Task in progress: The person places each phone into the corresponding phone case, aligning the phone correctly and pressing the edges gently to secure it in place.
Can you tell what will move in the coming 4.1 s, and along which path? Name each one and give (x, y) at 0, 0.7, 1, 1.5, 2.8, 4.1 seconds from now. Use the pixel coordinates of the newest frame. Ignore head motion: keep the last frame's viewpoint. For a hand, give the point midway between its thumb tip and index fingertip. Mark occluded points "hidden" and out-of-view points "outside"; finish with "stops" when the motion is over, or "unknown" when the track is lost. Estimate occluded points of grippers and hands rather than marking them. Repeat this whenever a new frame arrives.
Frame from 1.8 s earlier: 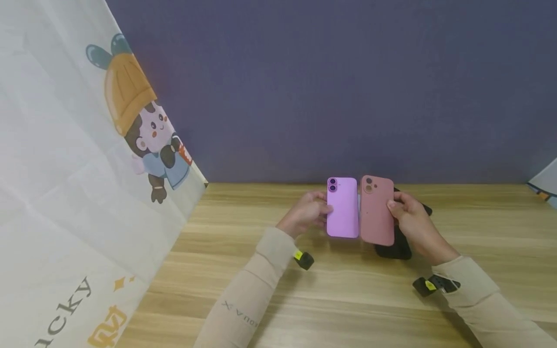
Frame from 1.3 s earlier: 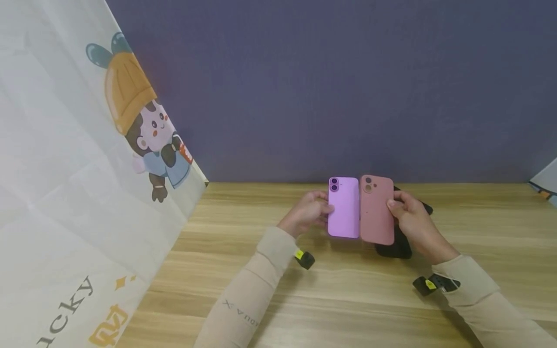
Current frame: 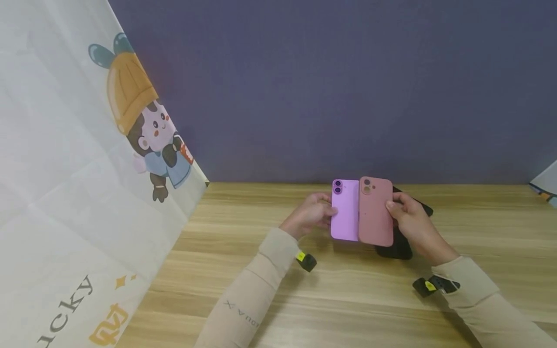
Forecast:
right hand: (392, 198) (391, 200) (390, 201) (389, 201) (386, 204) (382, 208)

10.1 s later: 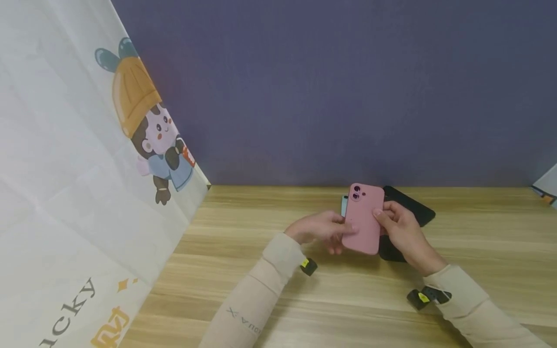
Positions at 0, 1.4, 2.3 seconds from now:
pink phone case: (363, 218) (359, 214) (355, 204)
left hand: (358, 236) (356, 231) (354, 220)
right hand: (380, 210) (373, 214) (365, 222)

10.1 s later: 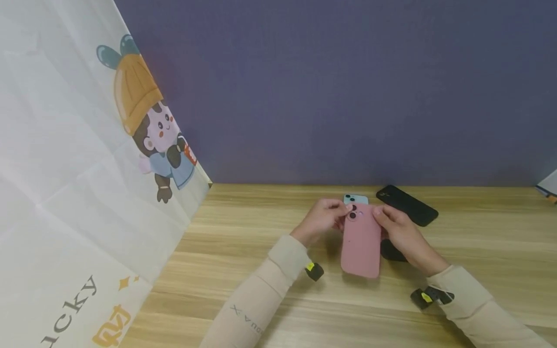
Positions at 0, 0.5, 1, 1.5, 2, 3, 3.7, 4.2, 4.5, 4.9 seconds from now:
pink phone case: (361, 240) (358, 227) (358, 226) (369, 213) (373, 211) (372, 212) (371, 209) (369, 211) (365, 215) (362, 217)
left hand: (356, 213) (348, 202) (349, 201) (359, 218) (364, 236) (365, 235) (364, 234) (361, 233) (358, 226) (355, 219)
right hand: (376, 213) (372, 218) (372, 219) (385, 207) (390, 206) (388, 207) (386, 206) (384, 207) (380, 209) (377, 212)

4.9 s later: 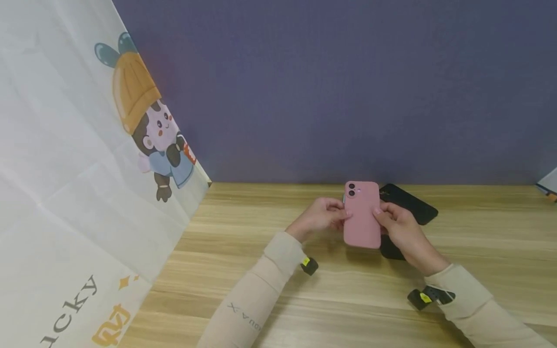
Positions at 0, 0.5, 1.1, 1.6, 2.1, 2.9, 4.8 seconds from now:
pink phone case: (362, 215) (361, 216) (362, 216) (367, 208) (389, 191) (424, 225) hidden
left hand: (355, 216) (355, 217) (355, 218) (360, 210) (358, 201) (353, 217) (355, 218)
right hand: (377, 209) (376, 211) (375, 211) (380, 203) (403, 186) (439, 219) unknown

